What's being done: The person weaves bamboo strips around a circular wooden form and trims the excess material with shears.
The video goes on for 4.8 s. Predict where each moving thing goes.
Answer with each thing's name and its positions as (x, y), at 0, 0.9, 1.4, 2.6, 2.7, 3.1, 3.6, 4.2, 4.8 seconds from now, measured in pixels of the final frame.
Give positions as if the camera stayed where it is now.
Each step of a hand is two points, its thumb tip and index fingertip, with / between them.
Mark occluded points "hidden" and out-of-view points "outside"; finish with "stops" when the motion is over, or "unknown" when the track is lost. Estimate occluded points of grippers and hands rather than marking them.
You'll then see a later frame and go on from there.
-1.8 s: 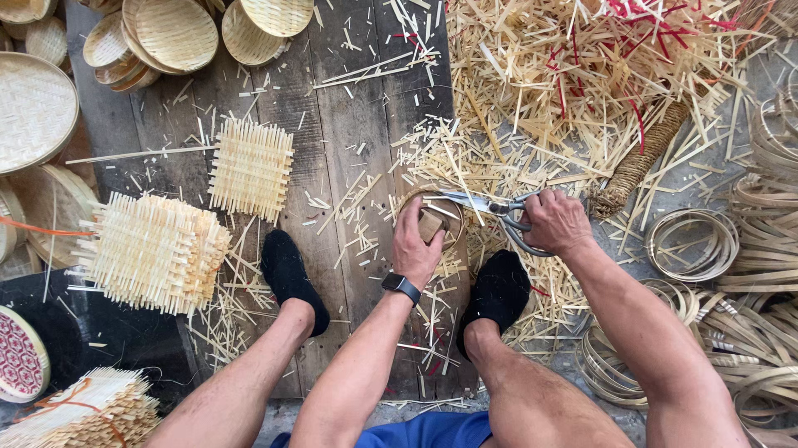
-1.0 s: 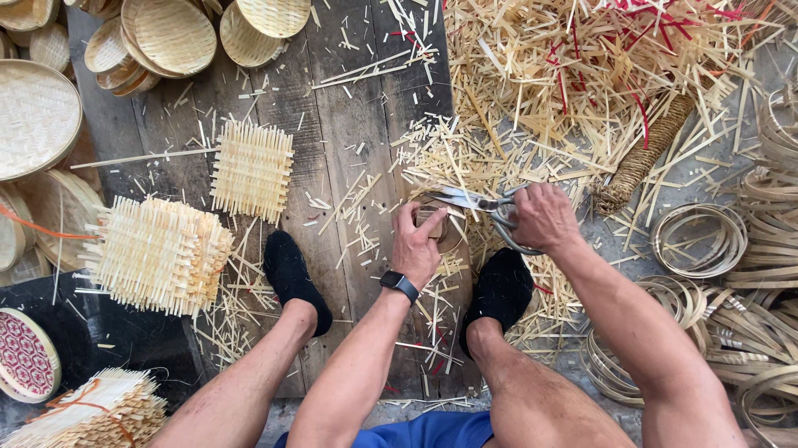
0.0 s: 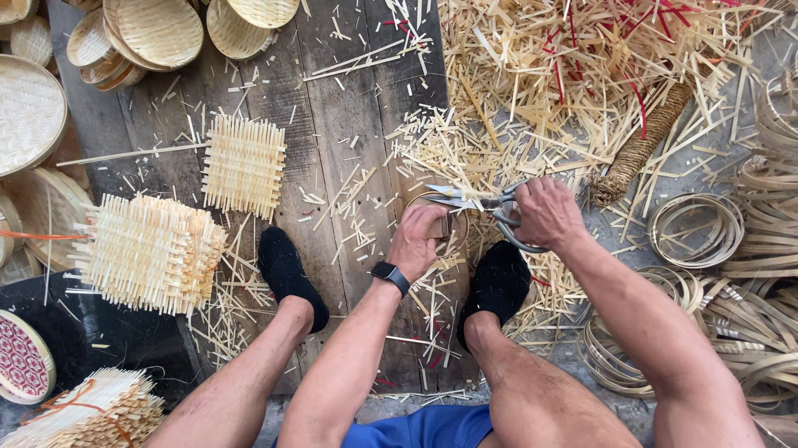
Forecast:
large metal shears: (491, 204) (493, 207) (546, 166) stops
round wooden form with block handle: (436, 223) (436, 228) (443, 232) (441, 235) (441, 234) (437, 228) (427, 223) (437, 236) (472, 238)
small round woven bamboo tray: (436, 223) (436, 228) (443, 232) (442, 235) (441, 234) (437, 230) (429, 224) (431, 230) (389, 184)
left hand: (424, 238)/(441, 212) (422, 234)/(448, 225) (433, 216)/(417, 196) (418, 218)/(414, 211) (418, 218)/(414, 211) (406, 212)/(405, 208) (415, 244)/(420, 241) (414, 222)/(422, 207) (355, 159)/(365, 150)
right hand: (518, 214)/(530, 197) (512, 214)/(532, 202) (515, 212)/(532, 193) (466, 219)/(466, 216) (467, 220)/(466, 216) (467, 231)/(467, 231) (455, 230)/(457, 236) (440, 232)/(449, 235) (486, 222)/(474, 221)

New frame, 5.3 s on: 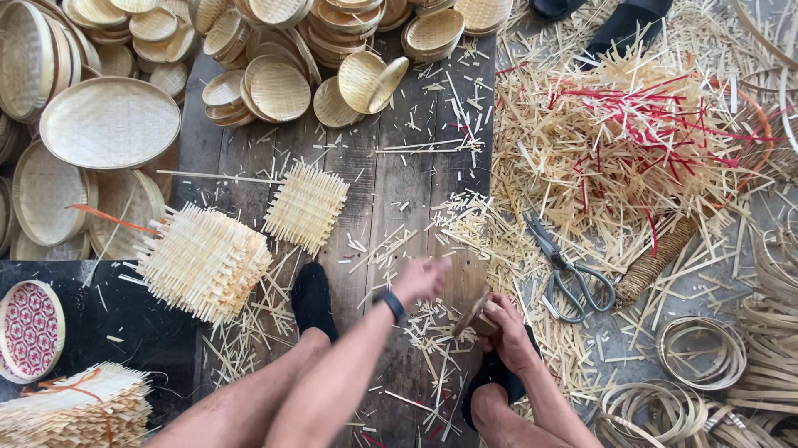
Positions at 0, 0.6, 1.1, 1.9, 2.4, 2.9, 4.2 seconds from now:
round wooden form with block handle: (476, 315) (451, 293) (449, 300) (449, 300) (449, 300) (443, 287) hidden
small round woven bamboo tray: (388, 83) (416, 115) (415, 113) outside outside stops
square woven bamboo mat: (305, 207) (305, 207) (305, 207) (305, 207) (309, 201) (327, 198) (442, 275)
left hand: (452, 259)/(450, 272) (426, 236)/(416, 231) (422, 134)/(377, 131) (392, 9)/outside (350, 226)/(308, 203) (320, 206)/(320, 199) (410, 280)/(405, 271)
right hand: (491, 305)/(482, 301) (466, 303)/(463, 303) (479, 350)/(479, 343) (488, 344)/(485, 340) (484, 336)/(482, 330) (464, 300)/(463, 305) (470, 285)/(481, 272)

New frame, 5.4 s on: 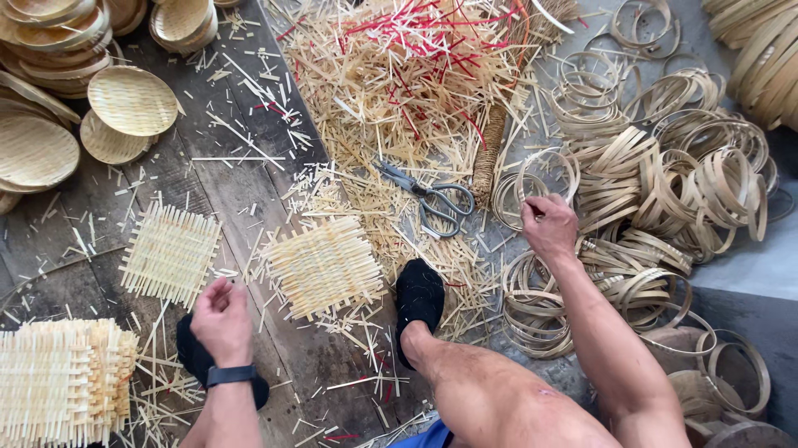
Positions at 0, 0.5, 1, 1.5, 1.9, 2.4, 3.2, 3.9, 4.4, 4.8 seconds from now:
thin bamboo ring: (547, 184) (443, 213) (414, 255) (391, 329) (380, 340) (342, 291) (287, 251) (327, 269) (317, 254) (332, 261)
left hand: (238, 284)/(224, 279) (422, 218)/(431, 211) (357, 246)/(374, 248) (302, 244)/(343, 296) (275, 252)/(312, 307) (292, 250)/(305, 268) (220, 253)/(246, 262) (277, 235)/(278, 259) (248, 232)/(277, 242) (266, 246)/(296, 238)
right hand: (525, 207)/(528, 201) (462, 242)/(458, 235) (444, 248)/(447, 203) (358, 310)/(332, 291) (331, 314)/(310, 302) (323, 230)/(356, 251) (350, 206)/(329, 239) (336, 212)/(357, 244) (357, 198)/(350, 232) (350, 201)/(356, 175)

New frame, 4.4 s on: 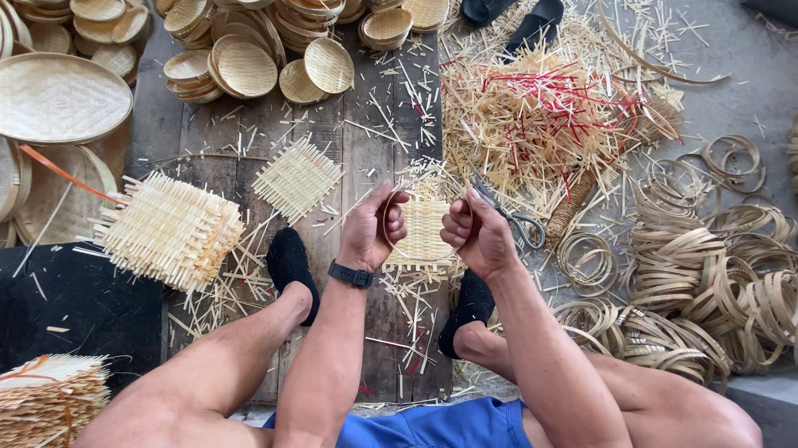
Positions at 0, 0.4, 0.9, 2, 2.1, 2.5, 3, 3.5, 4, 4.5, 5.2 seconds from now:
thin bamboo ring: (426, 220) (440, 229) (439, 254) (449, 280) (427, 233) (411, 221) (406, 224) (405, 225) (399, 239) (397, 238) (398, 248)
left hand: (383, 182)/(400, 199) (397, 196)/(421, 199) (377, 181)/(396, 235) (401, 190)/(414, 238) (383, 179)/(406, 209) (368, 181)/(383, 191) (370, 184)/(367, 205) (369, 203)/(373, 202) (372, 237)/(369, 232) (369, 234)/(364, 232) (370, 246)/(364, 242)
right hand: (478, 189)/(462, 213) (488, 181)/(493, 168) (424, 235)/(409, 219) (426, 245)/(428, 235) (434, 194)/(432, 183) (455, 179)/(431, 194) (444, 187)/(449, 224) (434, 218)/(431, 216) (425, 235)/(429, 228) (425, 233)/(426, 227) (424, 242)/(429, 237)

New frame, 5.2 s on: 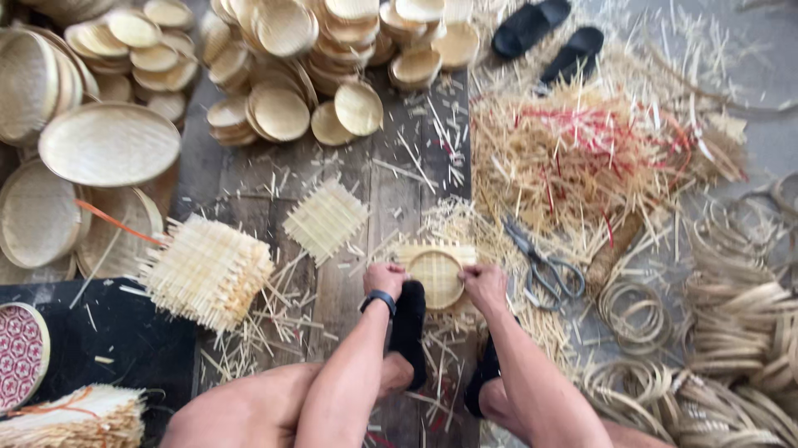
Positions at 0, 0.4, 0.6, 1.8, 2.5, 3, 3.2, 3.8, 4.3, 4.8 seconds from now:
large metal shears: (541, 264) (541, 264) (541, 264) (541, 264) (541, 264) (541, 264) (541, 264) (522, 272) (526, 291) (503, 280)
round wooden form with block handle: hidden hidden hidden hidden hidden (447, 287) (434, 272) (425, 275) (436, 272) (443, 274)
square woven bamboo mat: (436, 276) (436, 276) (432, 285) (440, 285) (433, 291) (452, 290) (448, 272) (447, 242) (454, 240) (464, 242)
thin bamboo ring: (435, 279) (436, 281) (434, 283) (441, 288) (434, 298) (447, 285) (434, 270) (425, 275) (436, 272) (443, 274)
left hand: (407, 276)/(401, 272) (409, 278)/(404, 272) (407, 279)/(403, 273) (445, 254)/(444, 253) (438, 262)/(435, 265) (438, 278)/(441, 261) (432, 296)/(445, 287) (436, 294)/(432, 262) (436, 289)/(441, 259) (442, 295)/(452, 261)
right hand: (461, 274)/(467, 269) (460, 278)/(466, 273) (461, 282)/(467, 276) (447, 298)/(442, 316) (450, 273)/(456, 280) (523, 254)/(530, 253) (573, 262)/(584, 258) (531, 305)/(542, 292) (513, 313)/(537, 311) (518, 298)/(527, 288)

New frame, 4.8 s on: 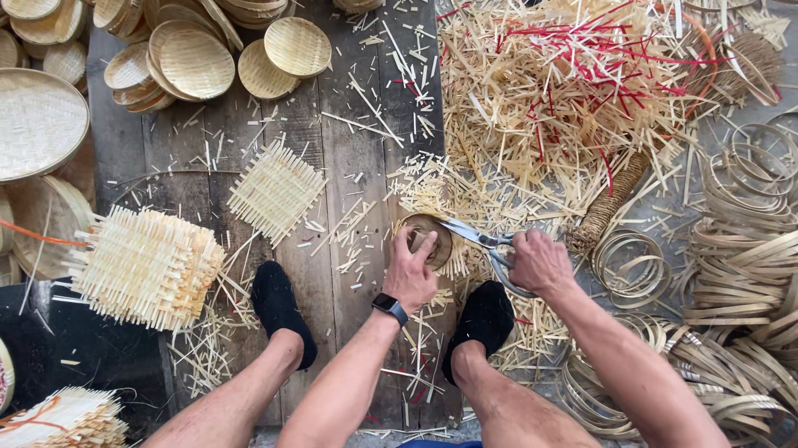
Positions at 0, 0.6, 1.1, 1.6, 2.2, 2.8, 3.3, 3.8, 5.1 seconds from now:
round wooden form with block handle: (421, 244) (426, 246) (418, 247) (420, 251) (424, 254) (424, 257) (423, 257) (423, 257) (427, 266)
square woven bamboo mat: (424, 241) (427, 245) (420, 245) (420, 250) (423, 253) (422, 256) (422, 255) (423, 254) (427, 265)
thin bamboo ring: (421, 244) (426, 246) (418, 247) (420, 251) (424, 254) (424, 257) (423, 257) (423, 257) (427, 266)
left hand: (422, 267)/(431, 229) (425, 261)/(426, 236) (434, 255)/(406, 230) (427, 265)/(426, 238) (441, 266)/(435, 238) (433, 269)/(420, 240) (430, 272)/(429, 241) (437, 271)/(438, 244) (412, 276)/(436, 261)
right hand: (512, 259)/(523, 245) (514, 252)/(527, 241) (509, 262)/(533, 243) (497, 260)/(519, 239) (498, 257)/(511, 242) (500, 254)/(510, 242) (498, 261)/(522, 239) stops

